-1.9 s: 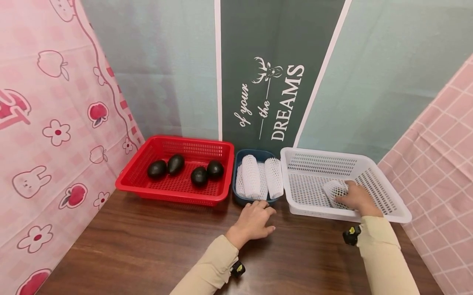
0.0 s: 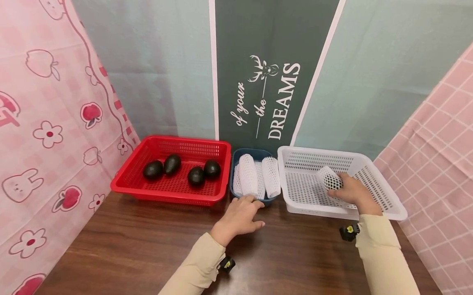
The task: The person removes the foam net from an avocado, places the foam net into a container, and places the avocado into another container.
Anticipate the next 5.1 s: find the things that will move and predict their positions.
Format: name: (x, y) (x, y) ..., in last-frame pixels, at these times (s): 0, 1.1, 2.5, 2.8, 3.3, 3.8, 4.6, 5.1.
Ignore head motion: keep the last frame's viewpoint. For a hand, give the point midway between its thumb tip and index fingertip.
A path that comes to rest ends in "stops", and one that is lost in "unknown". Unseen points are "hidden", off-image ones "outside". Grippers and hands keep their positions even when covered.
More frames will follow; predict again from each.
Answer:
dark green avocado: (333, 182) (316, 182) (290, 190) (284, 193) (274, 199) (264, 206) (254, 215) (251, 217)
white foam net sleeve: (330, 180) (313, 179) (287, 189) (281, 192) (270, 198) (261, 205) (250, 214) (248, 216)
left hand: (269, 217) (253, 219) (232, 223) (229, 224) (222, 224) (215, 224) (207, 226) (201, 226)
right hand: (340, 185) (321, 183) (294, 191) (289, 193) (278, 201) (270, 208) (259, 218) (256, 220)

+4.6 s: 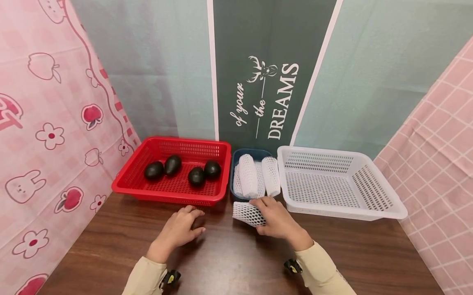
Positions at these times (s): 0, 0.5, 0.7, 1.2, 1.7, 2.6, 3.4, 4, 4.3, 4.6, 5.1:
left hand: (207, 225) (202, 225) (201, 226) (204, 226) (208, 228) (228, 221) (233, 218) (237, 213) (241, 218) (243, 216) (243, 221)
right hand: (259, 217) (256, 219) (255, 220) (256, 219) (261, 218) (270, 219) (270, 219) (272, 216) stops

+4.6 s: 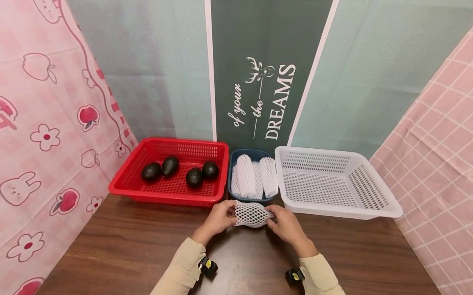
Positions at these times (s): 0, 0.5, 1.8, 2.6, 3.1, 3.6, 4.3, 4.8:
dark green avocado: (250, 215) (248, 217) (243, 216) (243, 216) (243, 215) (243, 216) (242, 216) (239, 216)
right hand: (272, 217) (272, 218) (276, 219) (275, 220) (269, 217) (263, 218) (264, 218) (268, 217)

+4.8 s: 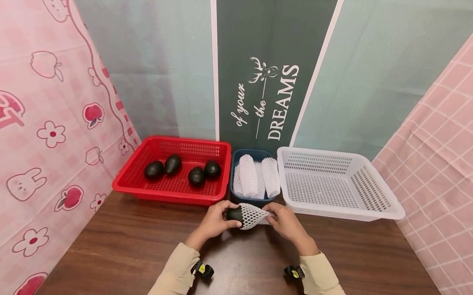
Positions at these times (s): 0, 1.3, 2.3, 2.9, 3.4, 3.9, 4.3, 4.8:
dark green avocado: (241, 216) (229, 216) (220, 218) (215, 215) (210, 210) (206, 207) (207, 206) (203, 198)
white foam net sleeve: (254, 216) (263, 216) (264, 206) (264, 187) (266, 175) stops
left hand: (244, 218) (231, 219) (221, 222) (215, 219) (209, 215) (204, 211) (205, 210) (201, 202)
right hand: (270, 217) (280, 217) (281, 206) (283, 191) (283, 176) (283, 169) (283, 172) (271, 177)

